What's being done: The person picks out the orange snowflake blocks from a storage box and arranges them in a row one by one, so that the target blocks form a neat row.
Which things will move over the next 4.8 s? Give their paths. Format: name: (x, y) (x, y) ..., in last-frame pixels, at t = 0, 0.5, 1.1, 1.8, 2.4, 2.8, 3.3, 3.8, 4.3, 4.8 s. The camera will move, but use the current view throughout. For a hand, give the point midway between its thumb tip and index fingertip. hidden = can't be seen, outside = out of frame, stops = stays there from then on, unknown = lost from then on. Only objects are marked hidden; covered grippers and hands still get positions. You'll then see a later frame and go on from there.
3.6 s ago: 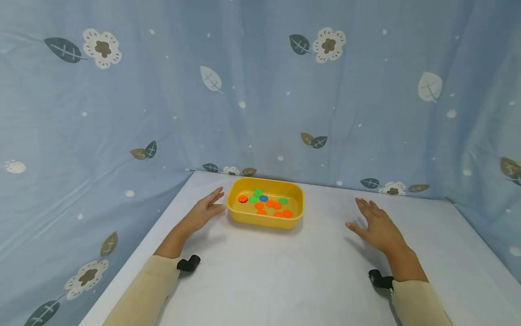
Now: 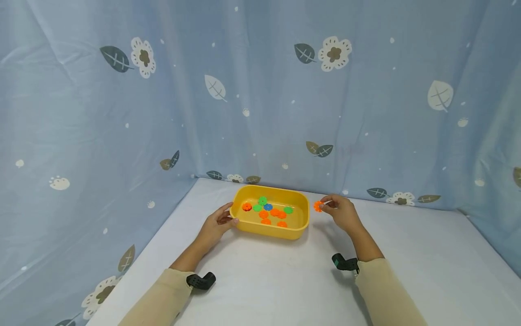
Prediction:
orange snowflake block: (318, 206) (321, 217) (318, 220) stops
orange snowflake block: (282, 225) (282, 225) (282, 225) (282, 225) (282, 225) (282, 224) (282, 223) (280, 222) (279, 215) (294, 208)
right hand: (320, 205) (323, 217) (322, 220) (304, 203) (278, 221) (279, 227) (280, 225) (279, 223) (280, 216) (293, 210)

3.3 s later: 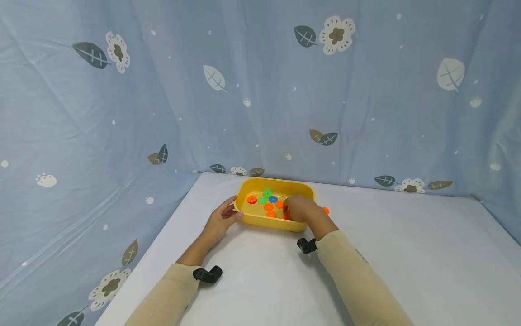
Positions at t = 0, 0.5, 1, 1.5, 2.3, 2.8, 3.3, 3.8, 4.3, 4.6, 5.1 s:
orange snowflake block: (287, 216) (285, 214) (284, 207) (299, 200) (327, 204) (335, 212) stops
right hand: (286, 217) (284, 216) (285, 208) (298, 202) (329, 205) (336, 213) (339, 214) (339, 215) (325, 201) (314, 194) (285, 202)

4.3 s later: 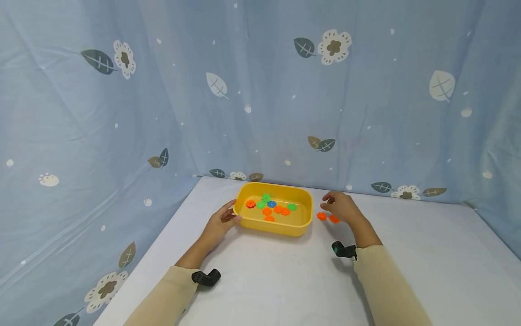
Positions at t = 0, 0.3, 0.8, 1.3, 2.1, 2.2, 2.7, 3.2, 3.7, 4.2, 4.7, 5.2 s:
orange snowflake block: (269, 218) (269, 218) (269, 218) (269, 218) (273, 216) (273, 215) (277, 208) (294, 199) (312, 201) (334, 206) (345, 215) (347, 219)
right hand: (322, 205) (312, 199) (283, 206) (278, 225) (273, 219) (274, 217) (279, 209) (296, 201) (316, 202) (337, 207) (348, 216) (351, 221)

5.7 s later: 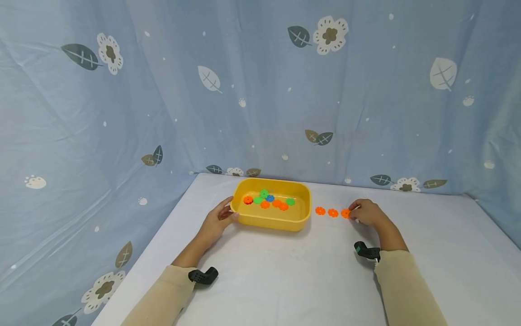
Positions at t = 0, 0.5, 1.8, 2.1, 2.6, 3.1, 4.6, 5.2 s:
orange snowflake block: (283, 206) (283, 206) (283, 206) (283, 206) (281, 210) (281, 210) (322, 199) (346, 208)
right hand: (350, 215) (352, 215) (286, 196) (282, 201) (281, 207) (281, 214) (325, 201) (350, 210)

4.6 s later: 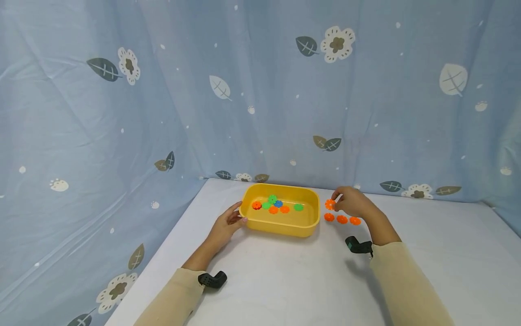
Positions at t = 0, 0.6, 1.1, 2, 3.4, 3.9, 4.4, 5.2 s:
orange snowflake block: (331, 205) (355, 214) (367, 218) (370, 222) stops
right hand: (333, 207) (360, 216) (372, 219) (375, 223) (377, 226) (339, 201) (287, 223) (251, 224)

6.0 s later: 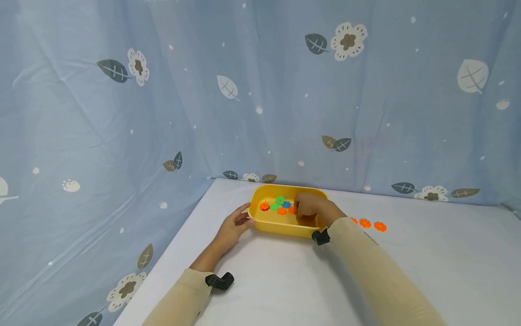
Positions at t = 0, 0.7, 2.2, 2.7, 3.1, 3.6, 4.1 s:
orange snowflake block: (293, 210) (293, 209) (314, 198) (350, 209) (368, 219) (390, 225) (398, 227)
right hand: (296, 217) (293, 213) (312, 202) (348, 210) (369, 220) (392, 224) (401, 228)

